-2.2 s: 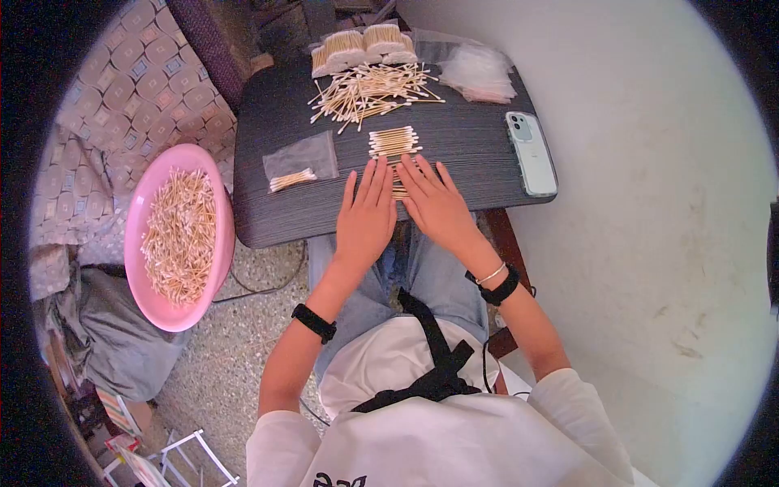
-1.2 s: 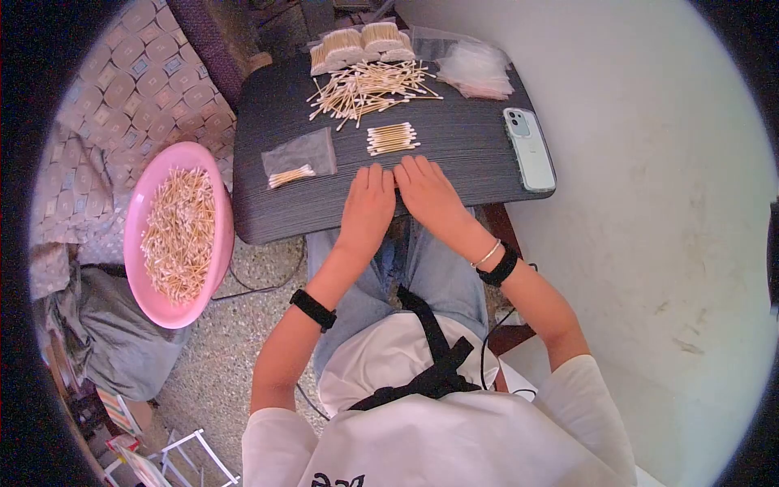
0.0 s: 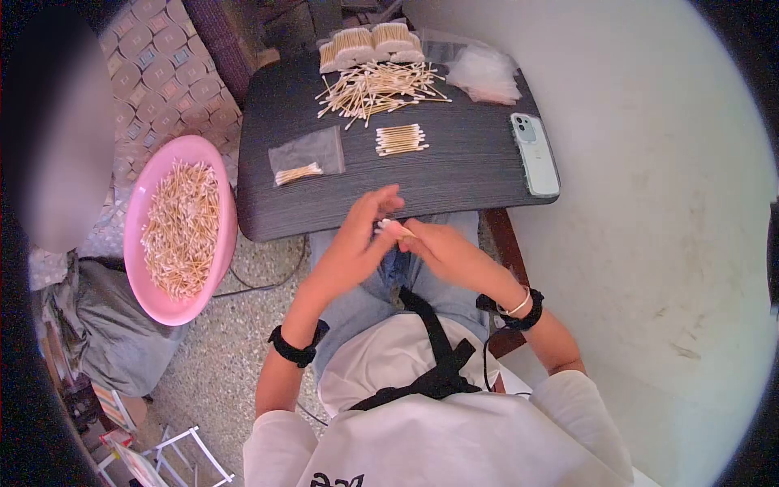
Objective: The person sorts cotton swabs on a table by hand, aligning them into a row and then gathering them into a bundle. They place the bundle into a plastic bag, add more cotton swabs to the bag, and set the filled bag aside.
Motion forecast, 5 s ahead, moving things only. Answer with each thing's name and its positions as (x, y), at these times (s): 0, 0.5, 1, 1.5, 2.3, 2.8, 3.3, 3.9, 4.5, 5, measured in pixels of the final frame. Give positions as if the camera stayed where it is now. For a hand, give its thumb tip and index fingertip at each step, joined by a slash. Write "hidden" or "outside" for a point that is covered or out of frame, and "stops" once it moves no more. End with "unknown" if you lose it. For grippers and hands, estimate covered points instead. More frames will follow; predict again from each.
small clear plastic bag of cotton swabs: (307, 157) (307, 157) (307, 157) (307, 157) (305, 154) (323, 184) (329, 197) stops
bundle of aligned cotton swabs: (399, 233) (396, 245) (393, 258) (391, 252) (420, 237) (392, 225) (366, 212) (357, 207) (348, 202) hidden
left hand: (396, 220)/(397, 190) (410, 218)/(423, 238) (395, 268)/(398, 254) (384, 242)/(387, 234) (347, 169)/(325, 158) (350, 199)/(339, 194) (341, 211)/(336, 206) (342, 207)/(338, 195) (344, 213)/(338, 192) (351, 215)/(332, 187)
right hand: (403, 243)/(407, 240) (388, 258)/(389, 283) (394, 258)/(389, 289) (399, 247)/(392, 272) (427, 238)/(425, 243) (401, 225)/(401, 233) (373, 214)/(377, 222) (345, 201)/(352, 181) (368, 213)/(364, 200) (353, 203)/(349, 193)

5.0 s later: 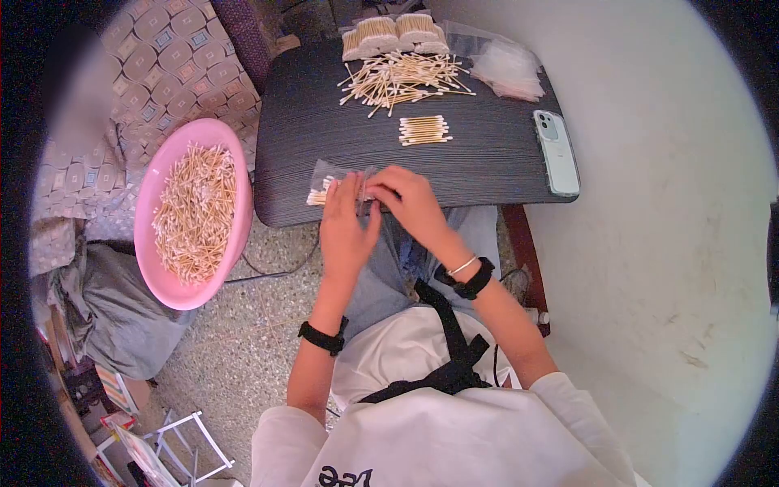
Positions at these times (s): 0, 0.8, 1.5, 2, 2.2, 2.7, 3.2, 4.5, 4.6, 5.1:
bundle of aligned cotton swabs: (424, 129) (424, 129) (424, 129) (421, 133) (423, 148) (432, 169) (434, 176) (435, 203) (431, 211) (421, 236)
left hand: (372, 204)/(354, 174) (358, 195)/(356, 178) (371, 192)/(356, 172) (377, 179)/(366, 149) (424, 194)/(426, 157) (418, 185)/(421, 155) (419, 187)/(424, 167) (426, 209)/(426, 189) (428, 214)/(430, 186) (410, 209)/(435, 208)
right hand: (374, 192)/(371, 181) (380, 181)/(379, 175) (387, 172)/(380, 162) (413, 153)/(421, 116) (425, 168)/(424, 133) (444, 183)/(432, 155) (443, 184)/(439, 168) (440, 211)/(443, 201) (434, 221)/(438, 213) (415, 245)/(413, 254)

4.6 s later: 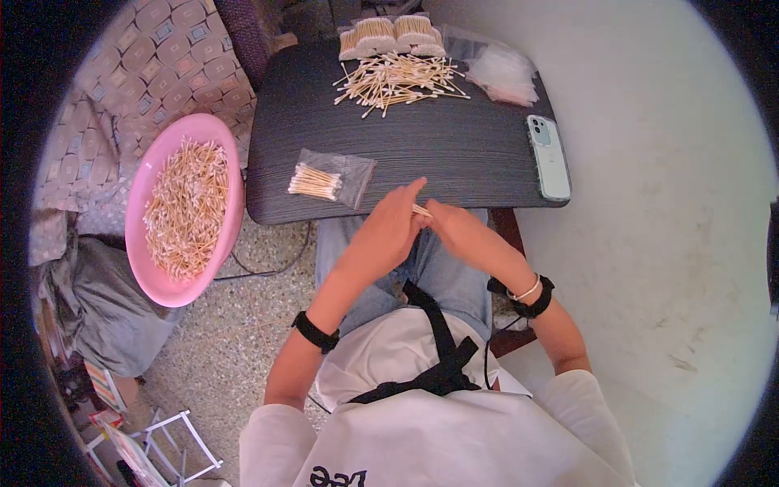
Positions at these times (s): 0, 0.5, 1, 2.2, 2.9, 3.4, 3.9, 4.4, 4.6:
small clear plastic bag of cotton swabs: (332, 178) (332, 178) (332, 178) (336, 178) (338, 194) stops
bundle of aligned cotton swabs: (422, 212) (412, 236) (399, 250) (386, 207) (369, 205) (360, 195) (364, 194) hidden hidden
left hand: (420, 215)/(422, 187) (402, 209)/(426, 209) (402, 251)/(405, 243) (360, 199)/(343, 179) (345, 201)/(344, 191) (349, 201)/(349, 184) (355, 204)/(354, 184) (364, 200)/(365, 181) (360, 198)/(363, 180)
right hand: (425, 222)/(429, 215) (405, 246)/(404, 255) (404, 256)/(401, 273) (390, 219)/(400, 220) (377, 214)/(388, 211) (371, 204)/(375, 198) (371, 194)/(375, 174) (375, 200)/(376, 192) (372, 202)/(373, 192)

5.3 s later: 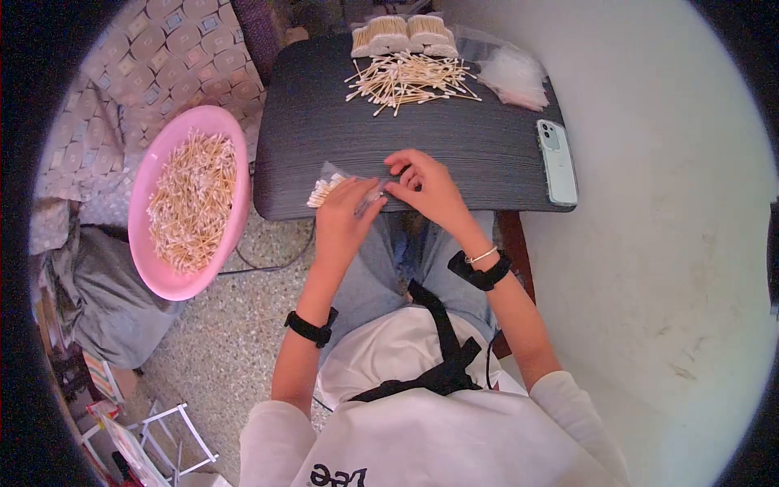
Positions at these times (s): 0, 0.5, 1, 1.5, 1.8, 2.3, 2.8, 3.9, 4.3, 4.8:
small clear plastic bag of cotton swabs: (347, 191) (346, 194) (343, 195) (342, 197) (341, 197) (356, 195) (357, 193) (397, 201) (388, 193) (397, 198)
left hand: (380, 200)/(373, 181) (377, 198)/(370, 182) (361, 197)/(365, 172) (360, 201)/(361, 176) (358, 205)/(365, 181) (338, 183)/(320, 167) (341, 177)/(335, 177) (378, 190)/(381, 185) (355, 173)/(371, 176) (368, 174)/(384, 178)
right hand: (388, 179)/(389, 173) (388, 188)/(392, 182) (389, 191)/(391, 184) (388, 192)/(390, 186) (388, 193)/(390, 186) (395, 174)/(395, 161) (388, 176)/(390, 154) (412, 177)/(411, 176) (407, 190)/(389, 174) (418, 194)/(396, 179)

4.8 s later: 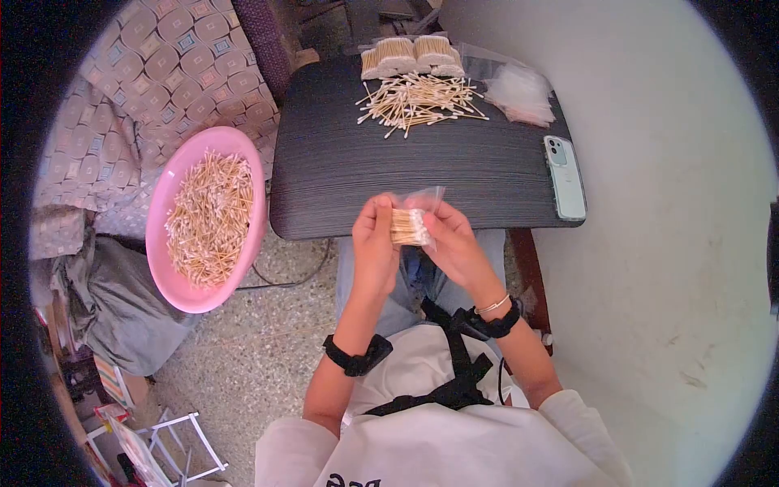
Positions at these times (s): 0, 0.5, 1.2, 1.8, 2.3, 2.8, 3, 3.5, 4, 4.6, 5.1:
small clear plastic bag of cotton swabs: (408, 220) (383, 214) (340, 186) stops
handful of loose cotton swabs: hidden hidden (422, 116) (420, 114) (436, 150) (449, 168) stops
left hand: (379, 197)/(396, 200) (357, 191)/(364, 193) (321, 171)/(319, 169) (322, 170)/(321, 169) (323, 174)/(312, 157) (455, 182)/(441, 138) (454, 180)/(433, 138) (455, 180)/(434, 140) (462, 189)/(438, 147) (430, 184)/(434, 147) (444, 188)/(439, 145)
right hand: (427, 216)/(407, 202) (410, 203)/(410, 199) (402, 136)/(437, 84) (423, 122)/(415, 105) (436, 164)/(422, 144) (449, 136)/(439, 105) (435, 134)/(429, 106) (454, 159)/(440, 148) (483, 146)/(464, 133) (486, 155)/(480, 141) (472, 173)/(460, 152)

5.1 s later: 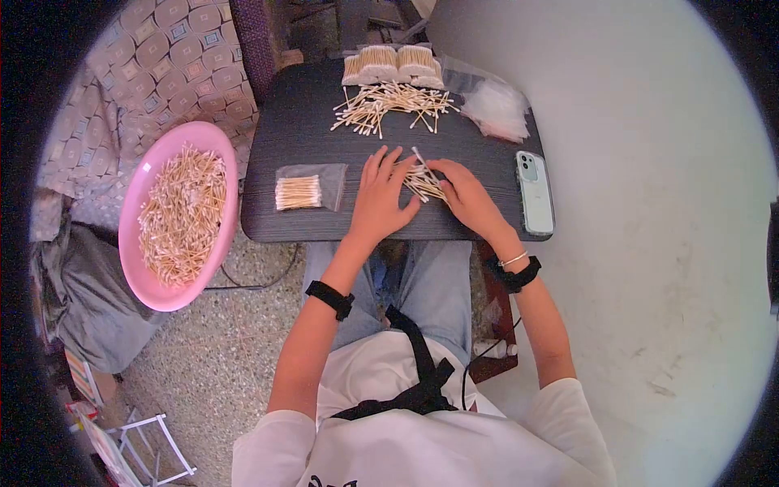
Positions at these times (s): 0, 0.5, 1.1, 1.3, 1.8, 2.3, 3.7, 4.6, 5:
handful of loose cotton swabs: (421, 181) (416, 182) (406, 175) (398, 177) (396, 188) (417, 192) (425, 190) (417, 190) (418, 190)
left hand: (414, 198)/(412, 156) (405, 193)/(407, 155) (384, 204)/(377, 173) (379, 207)/(370, 176) (373, 224)/(374, 193) (420, 212)/(397, 174) (421, 199)/(426, 174) (407, 195)/(422, 171) (408, 190)/(418, 171)
right hand: (442, 184)/(432, 163) (435, 194)/(445, 169) (403, 188)/(417, 148) (392, 193)/(394, 154) (407, 196)/(395, 179) (422, 204)/(418, 164) (436, 176)/(435, 164) (432, 164)/(425, 159) (431, 167)/(422, 157)

